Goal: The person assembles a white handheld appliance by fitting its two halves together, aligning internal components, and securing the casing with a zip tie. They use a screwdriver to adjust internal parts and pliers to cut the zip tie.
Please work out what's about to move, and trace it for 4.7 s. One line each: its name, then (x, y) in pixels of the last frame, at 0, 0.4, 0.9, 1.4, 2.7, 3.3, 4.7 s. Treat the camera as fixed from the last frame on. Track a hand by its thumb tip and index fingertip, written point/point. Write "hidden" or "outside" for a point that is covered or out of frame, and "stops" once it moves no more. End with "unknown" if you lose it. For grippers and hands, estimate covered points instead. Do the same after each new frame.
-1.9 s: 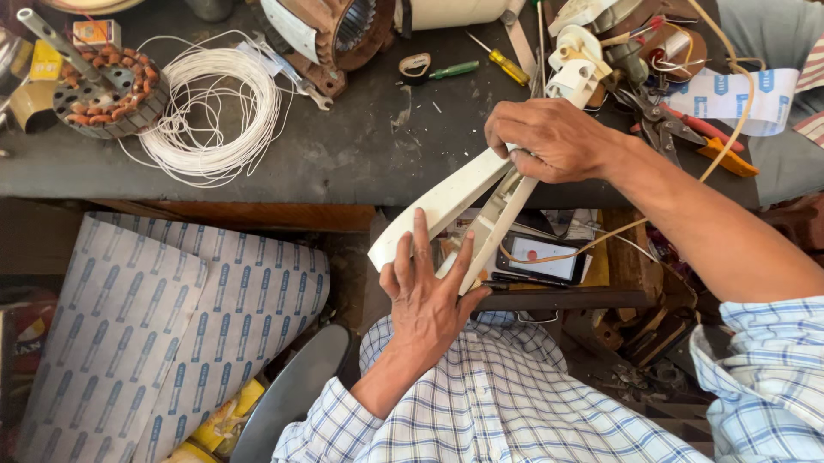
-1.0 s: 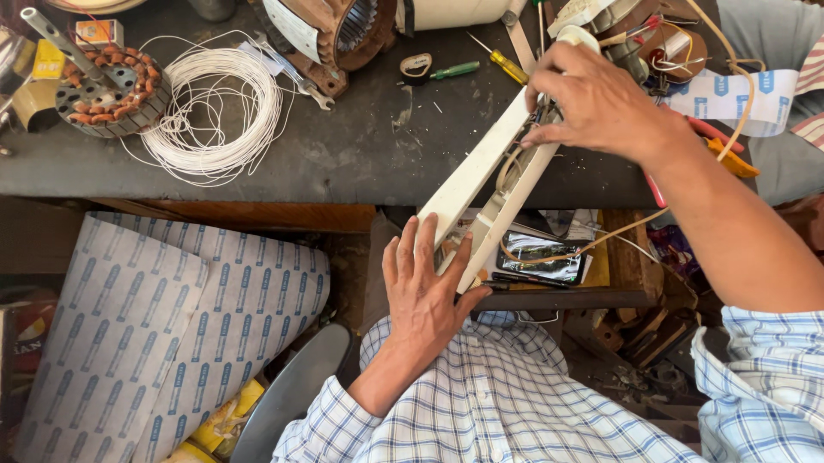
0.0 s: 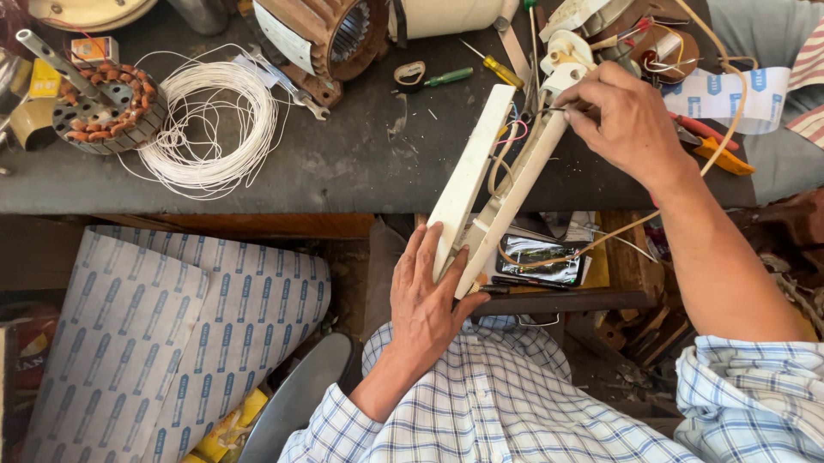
white casing cover half: (470, 175) (467, 175) (474, 177) (475, 178) (476, 181) (485, 196) (482, 177)
dark zip tie: (556, 111) (570, 103) (564, 84) (581, 77) hidden hidden hidden
left hand: (485, 301)/(463, 251) (483, 300)/(463, 251) (482, 300)/(463, 253) (484, 301)/(464, 253) (486, 300)/(467, 250) (494, 310)/(483, 245) (473, 256)/(450, 204)
right hand: (569, 115)/(565, 103) (577, 116)/(581, 100) (578, 111)/(567, 87) (581, 96)/(572, 86) (521, 128)/(520, 100) (537, 127)/(516, 115) (506, 258)/(541, 177)

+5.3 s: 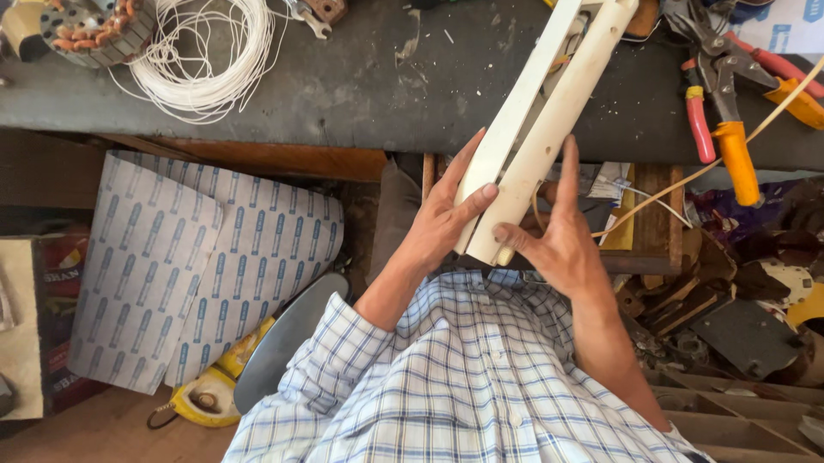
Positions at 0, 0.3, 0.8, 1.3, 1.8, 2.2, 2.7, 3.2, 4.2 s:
white fan column with motor and cord: (556, 113) (549, 119) (564, 86) (570, 98) (571, 122) (580, 129) (588, 139) (576, 141) (624, 179)
white casing cover half: (512, 116) (513, 120) (516, 92) (516, 117) (517, 135) (537, 139) (555, 149) (539, 154) (588, 197)
left hand: (496, 188)/(483, 134) (498, 190)/(485, 137) (524, 198)/(497, 122) (506, 207)/(495, 131) (516, 220)/(500, 143) (544, 240)/(512, 151) (556, 250)/(528, 147) (511, 270)/(523, 178) (555, 309)/(573, 226)
right hand: (495, 229)/(574, 141) (496, 234)/(574, 140) (511, 201)/(582, 113) (509, 229)/(579, 131) (504, 242)/(583, 142) (613, 100)/(681, 44) (581, 66)/(659, 9) (633, 75)/(588, 54) (702, 130)/(631, 77)

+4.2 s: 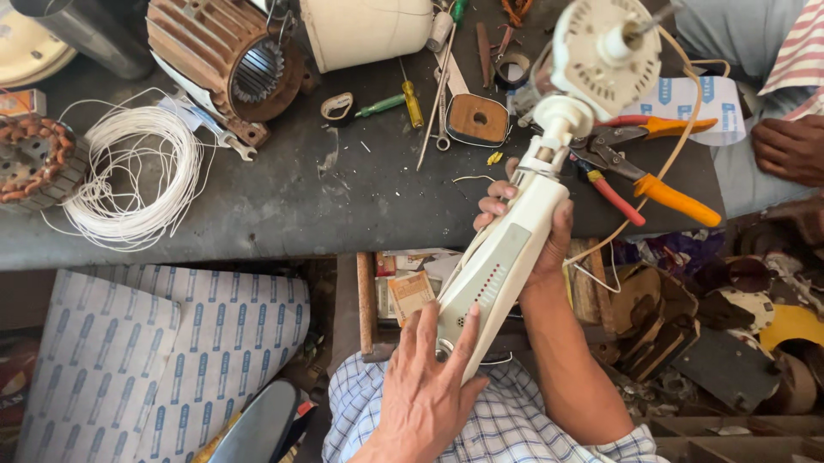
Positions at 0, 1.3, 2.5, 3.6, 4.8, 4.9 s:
white fan column with motor and cord: (518, 257) (521, 255) (502, 256) (462, 252) (414, 264) (412, 267)
white casing cover half: (489, 277) (492, 275) (475, 267) (434, 264) (387, 277) (385, 280)
left hand: (482, 388)/(475, 309) (489, 374)/(470, 304) (475, 378)/(471, 286) (461, 341)/(432, 247) (384, 343)/(407, 273) (385, 343)/(408, 274)
right hand: (572, 208)/(512, 163) (586, 209)/(515, 156) (533, 195)/(506, 160) (492, 191)/(454, 178) (436, 209)/(410, 197) (435, 207)/(408, 196)

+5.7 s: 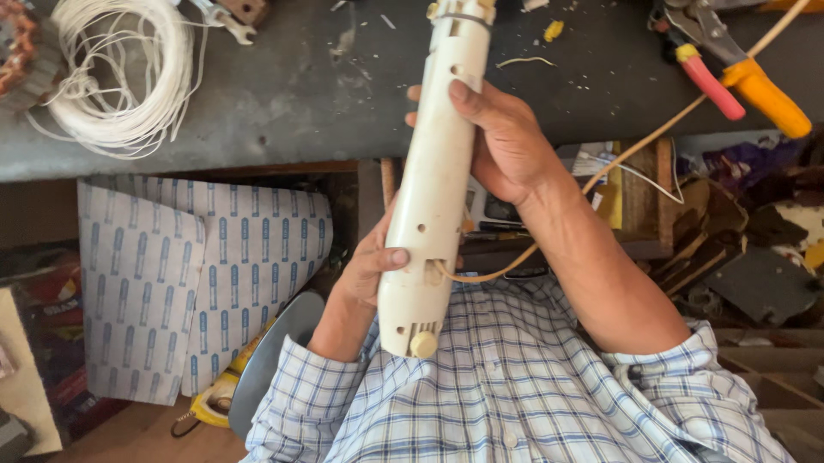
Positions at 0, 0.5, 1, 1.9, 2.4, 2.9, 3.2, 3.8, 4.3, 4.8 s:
white fan column with motor and cord: (438, 167) (455, 162) (474, 157) (459, 133) (422, 118) (389, 76) (382, 33) (387, 10) (385, 3) (396, 10)
white casing cover half: hidden hidden (444, 162) (426, 144) (389, 127) (350, 72) (338, 30) outside outside outside
left hand: (406, 256)/(429, 182) (421, 258)/(473, 215) (450, 245)/(462, 165) (451, 251)/(413, 154) (403, 235)/(365, 129) (347, 183)/(287, 45) (324, 137)/outside (326, 112)/outside (316, 102)/outside (329, 109)/outside
right hand: (462, 89)/(430, 75) (467, 78)/(440, 81) (511, 62)/(469, 54) (498, 42)/(464, 32) (629, 139)/(622, 102) (615, 144)/(613, 117) (664, 24)/outside outside outside outside

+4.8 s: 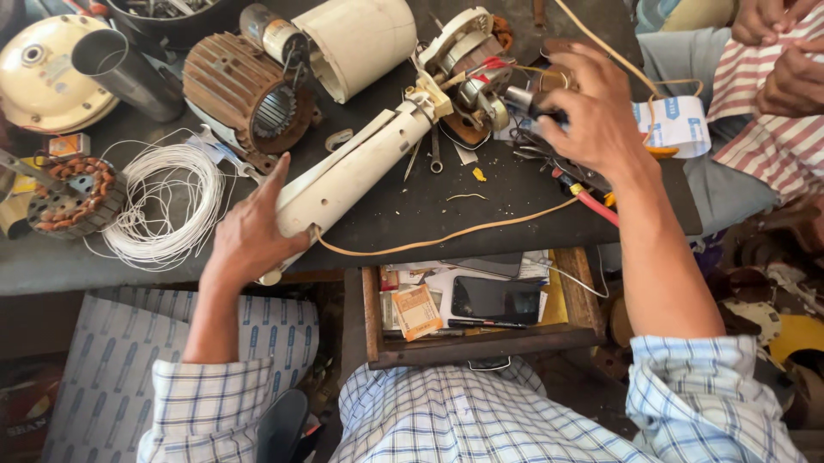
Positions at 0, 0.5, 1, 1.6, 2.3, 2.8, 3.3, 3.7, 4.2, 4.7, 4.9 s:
white fan column with motor and cord: (358, 174) (354, 170) (354, 170) (357, 169) (365, 207) (368, 203) (370, 210) (367, 219) (370, 223) (363, 211) (361, 203)
white casing cover half: (332, 162) (330, 158) (329, 157) (334, 162) hidden hidden hidden (337, 223) (331, 242) (317, 279) (312, 278)
black tape roll: (551, 118) (475, 174) (485, 163) stops
left hand: (308, 236)/(279, 150) (314, 233)/(272, 153) (310, 234)/(264, 151) (326, 246)/(282, 157) (341, 256)/(340, 196) (345, 261)/(346, 197) (351, 268)/(348, 196) (315, 275)/(348, 230) (323, 269)/(347, 228) (324, 246)/(353, 225) (320, 234)/(359, 232)
right hand: (546, 122)/(550, 111) (468, 184)/(472, 160) (417, 147)/(363, 100) (418, 157)/(382, 112) (414, 184)/(371, 141) (385, 188)/(358, 160) (389, 199)/(351, 177) (393, 208)/(353, 187) (389, 246)/(325, 215) (347, 313)/(281, 263) (350, 307)/(286, 261)

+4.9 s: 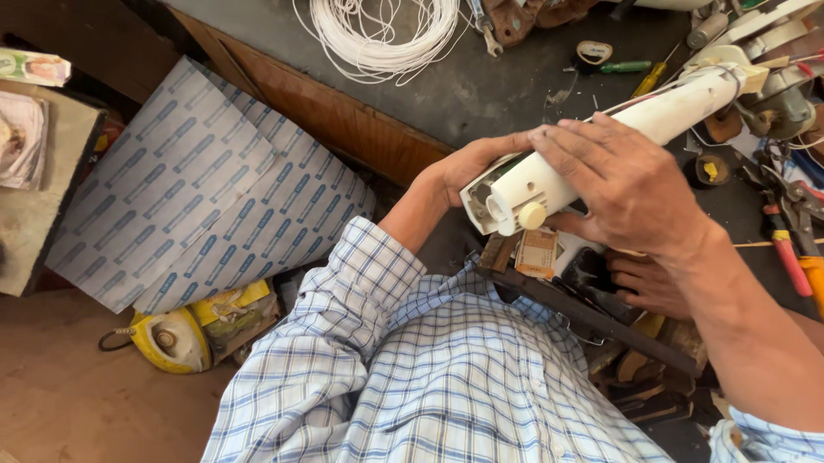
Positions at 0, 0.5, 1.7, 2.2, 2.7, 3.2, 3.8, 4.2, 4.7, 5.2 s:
white fan column with motor and cord: (624, 131) (615, 138) (621, 165) (638, 181) (634, 180) (638, 185) (634, 186) (601, 199) (588, 203) (592, 206)
white casing cover half: (500, 170) (501, 168) (590, 153) (603, 174) (605, 171) (626, 165) hidden hidden hidden hidden
left hand: (524, 133)/(551, 156) (523, 117)/(544, 156) (563, 225)/(579, 144) (596, 245)/(589, 159) (591, 243)/(591, 152) (623, 233)/(616, 140) (613, 233)/(614, 146) (582, 241)/(573, 179) (562, 243)/(557, 190) (583, 245)/(564, 199)
right hand: (541, 221)/(538, 137) (525, 228)/(521, 150) (704, 125)/(682, 112) (740, 131)/(689, 114) (737, 133)/(689, 107) (741, 143)/(695, 112) (703, 162)/(648, 140) (658, 181)/(627, 156) (664, 182)/(617, 167) (669, 173)/(628, 157)

